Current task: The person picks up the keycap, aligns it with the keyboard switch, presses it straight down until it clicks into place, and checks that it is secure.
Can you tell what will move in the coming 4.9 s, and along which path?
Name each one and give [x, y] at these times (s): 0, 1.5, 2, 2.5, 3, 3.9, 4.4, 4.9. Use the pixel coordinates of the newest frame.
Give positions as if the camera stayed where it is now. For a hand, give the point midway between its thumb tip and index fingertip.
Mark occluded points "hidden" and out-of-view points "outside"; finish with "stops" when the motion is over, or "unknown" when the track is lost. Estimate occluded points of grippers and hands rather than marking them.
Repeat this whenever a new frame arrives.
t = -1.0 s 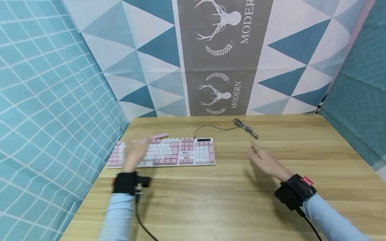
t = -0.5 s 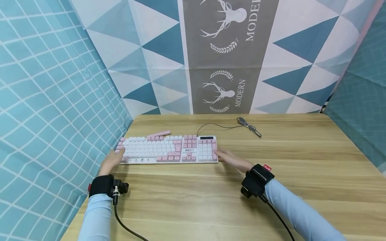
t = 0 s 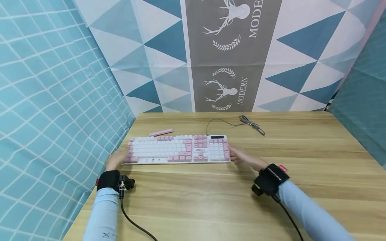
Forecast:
pink and white keyboard: [177, 149] [235, 164] stops
pink spacebar keycap: [161, 133] hidden [167, 134] [201, 145] [210, 173] stops
right hand: [227, 147] [305, 167] [305, 167] [303, 165] [221, 181] [211, 189] unknown

